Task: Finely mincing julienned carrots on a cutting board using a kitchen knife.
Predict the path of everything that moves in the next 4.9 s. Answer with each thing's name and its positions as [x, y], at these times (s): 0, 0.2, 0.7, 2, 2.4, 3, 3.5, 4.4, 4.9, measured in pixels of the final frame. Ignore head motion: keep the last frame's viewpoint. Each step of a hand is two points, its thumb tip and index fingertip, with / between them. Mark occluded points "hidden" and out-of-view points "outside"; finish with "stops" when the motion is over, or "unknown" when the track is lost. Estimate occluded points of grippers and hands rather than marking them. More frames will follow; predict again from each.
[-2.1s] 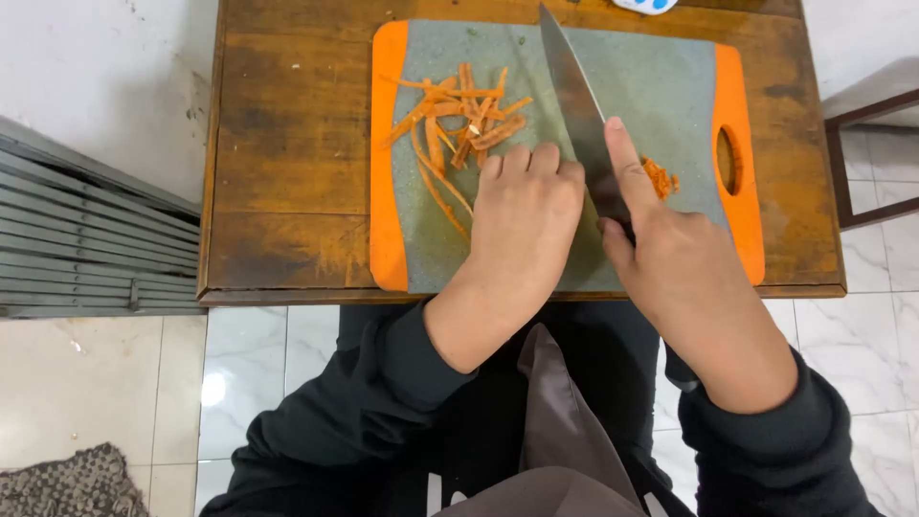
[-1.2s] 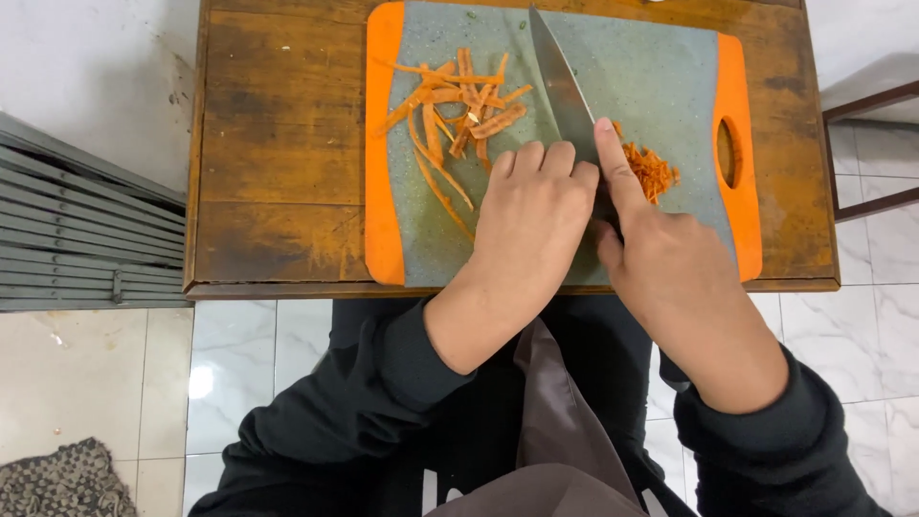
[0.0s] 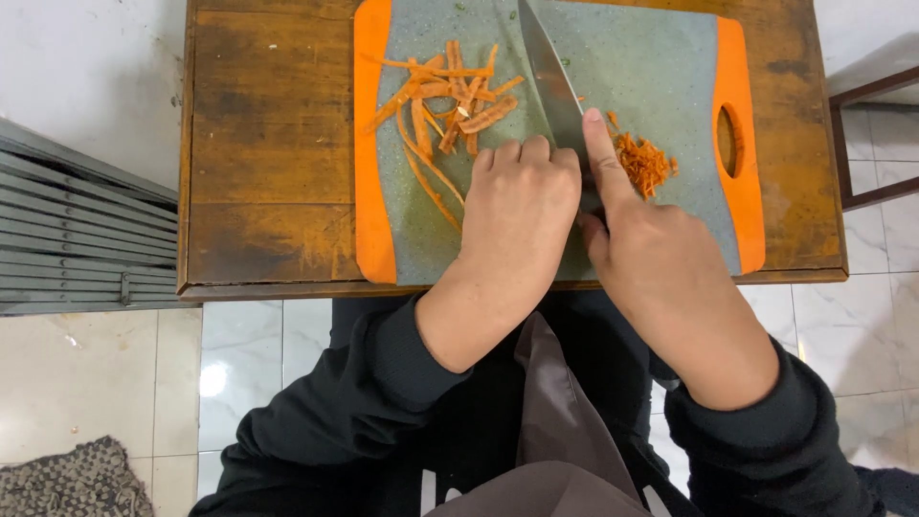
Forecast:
kitchen knife with black handle: [576, 135] [576, 129] [569, 131] [570, 132] [568, 141] [791, 129] [829, 133] stops
right hand: [591, 229]/[594, 121] [589, 202]/[596, 102] [592, 224]/[587, 120] [583, 208]/[586, 103] [587, 232]/[589, 122] [771, 170]/[847, 55] [815, 170]/[880, 78] [815, 183]/[880, 78] [817, 182]/[884, 70]

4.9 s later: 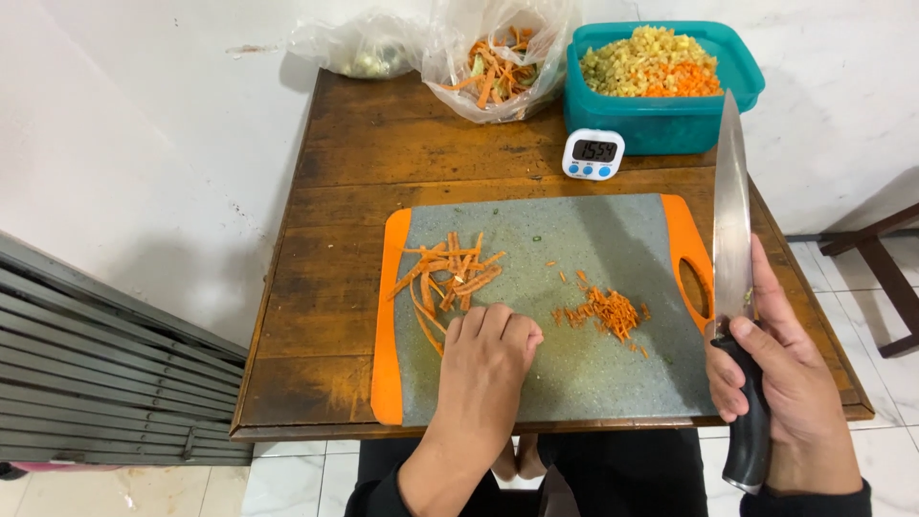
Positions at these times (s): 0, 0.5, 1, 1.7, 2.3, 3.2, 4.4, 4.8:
kitchen knife with black handle: [732, 287] [572, 309] [542, 305] [542, 302] [577, 298] [582, 308] [595, 308] [598, 304]
julienned carrot strips: hidden hidden hidden hidden hidden [480, 326] [526, 326] [524, 337]
left hand: [528, 335]/[524, 345] [540, 329]/[531, 339] [532, 328]/[524, 332] [530, 335]/[527, 339] [507, 326]/[532, 318] [420, 304]/[429, 292] [505, 318]/[512, 311] [515, 330]/[516, 313]
right hand: [735, 323]/[755, 237] [589, 380]/[592, 292] [567, 377]/[550, 289] [568, 372]/[554, 286] [587, 365]/[592, 276] [593, 373]/[598, 286] [603, 365]/[607, 281] [605, 364]/[611, 279]

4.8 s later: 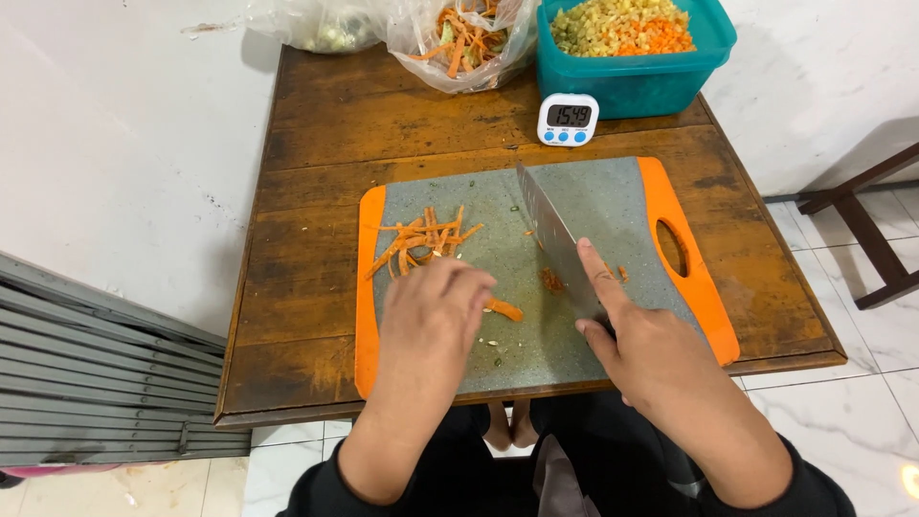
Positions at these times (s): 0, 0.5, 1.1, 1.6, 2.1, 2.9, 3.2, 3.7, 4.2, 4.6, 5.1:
kitchen knife with black handle: [573, 270] [554, 273] [548, 270] [550, 264] [535, 257] [540, 255] [541, 264] [531, 253] [534, 265] [539, 244] [643, 226]
julienned carrot strips: [500, 307] [531, 297] hidden hidden hidden hidden hidden hidden hidden hidden hidden
left hand: [490, 300]/[491, 284] [521, 307]/[522, 297] [518, 308]/[535, 298] [516, 305]/[521, 316] [514, 305]/[517, 315] [520, 301]/[518, 314] [520, 300]/[520, 309] [516, 300]/[516, 311] [515, 295]/[517, 306] [531, 293]/[520, 304] [528, 305]/[529, 301]
right hand: [582, 329]/[585, 244] [568, 339]/[563, 255] [570, 343]/[562, 258] [569, 330]/[563, 249] [577, 327]/[546, 244] [582, 319]/[552, 238] [563, 334]/[555, 249] [574, 323]/[542, 237] [559, 331]/[545, 250] [595, 320]/[548, 229] [650, 260]/[665, 174]

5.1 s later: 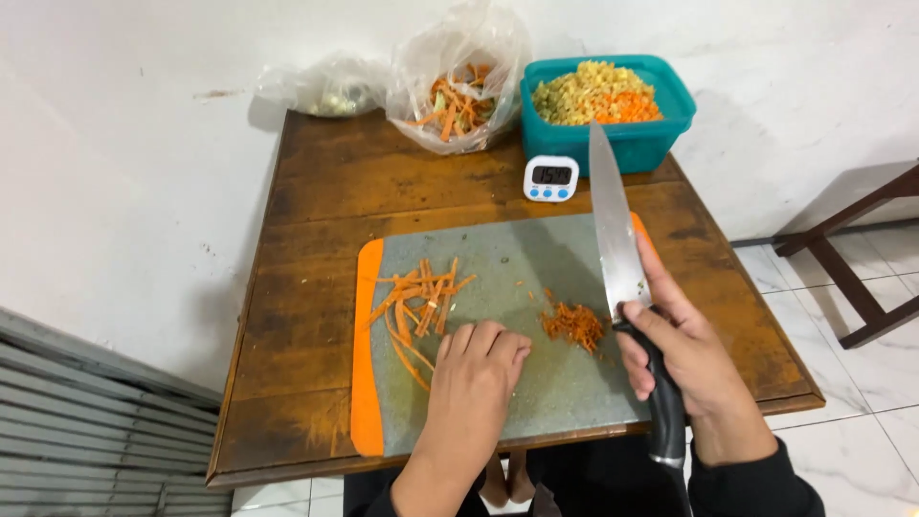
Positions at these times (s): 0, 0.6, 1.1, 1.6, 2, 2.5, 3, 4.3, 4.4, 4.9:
kitchen knife with black handle: [623, 280] [631, 291] [632, 289] [605, 291] [373, 310] [583, 293] [608, 297] [508, 291] [495, 298] [486, 311]
left hand: [521, 354]/[521, 351] [528, 357]/[526, 349] [528, 355]/[527, 349] [510, 367]/[510, 347] [312, 425]/[322, 408] [491, 361]/[491, 353] [505, 357]/[508, 352] [503, 356]/[498, 349] stops
right hand: [631, 312]/[639, 233] [633, 323]/[643, 246] [634, 321]/[642, 247] [606, 319]/[622, 242] [391, 341]/[369, 256] [585, 322]/[598, 240] [608, 324]/[624, 246] [513, 318]/[520, 291] [505, 323]/[514, 290] [716, 457]/[657, 442]

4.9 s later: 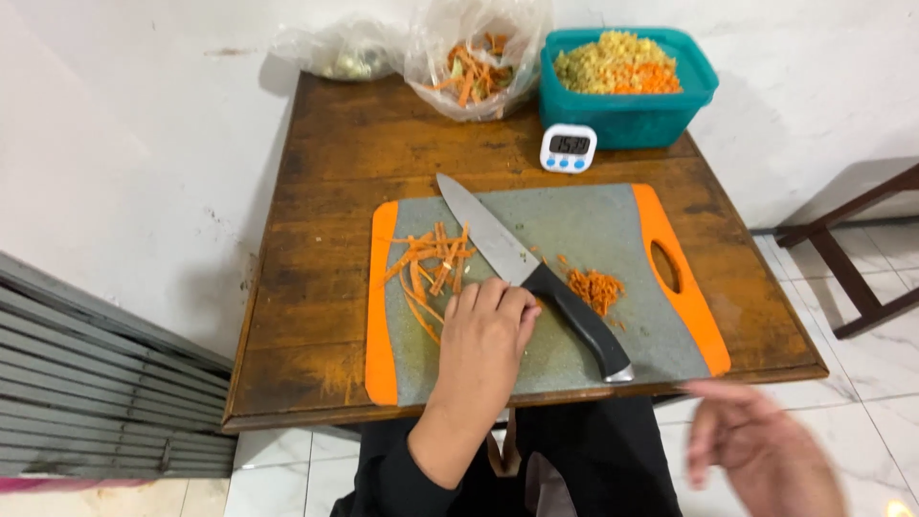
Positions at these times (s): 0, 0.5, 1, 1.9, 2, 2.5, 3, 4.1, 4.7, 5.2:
kitchen knife with black handle: [518, 267] [523, 266] [532, 263] [600, 313] [590, 314] [556, 303] [541, 290] [554, 302] [557, 282] [538, 279]
right hand: [748, 408]/[688, 394] [565, 318]/[587, 298] [551, 308]/[577, 291] [604, 361]/[608, 341] [603, 353]/[597, 355] [577, 349]/[586, 320] [569, 350]/[558, 279] [569, 347]/[568, 281] [568, 326]/[567, 266] [562, 332]/[550, 271]

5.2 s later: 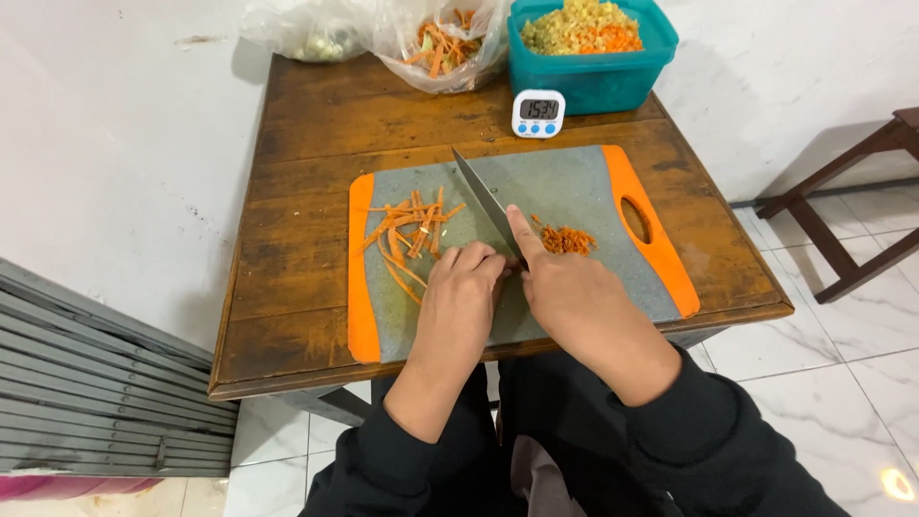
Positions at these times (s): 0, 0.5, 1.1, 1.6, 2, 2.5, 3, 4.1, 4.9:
kitchen knife with black handle: [507, 230] [512, 238] [529, 209] [533, 213] [531, 217] [509, 233] [516, 242] [504, 225] [511, 225]
left hand: [503, 268]/[508, 272] [505, 266]/[508, 270] [495, 257]/[501, 242] [499, 253]/[507, 236] [506, 262]/[513, 241] [489, 272]/[503, 246] [487, 266]/[505, 245] [495, 264]/[499, 251] [494, 263]/[494, 256]
right hand: [532, 277]/[519, 223] [538, 293]/[527, 230] [546, 264]/[537, 195] [546, 273]/[545, 205] [549, 276]/[541, 208] [526, 307]/[523, 234] [529, 312]/[530, 233] [517, 284]/[514, 216] [523, 292]/[521, 216]

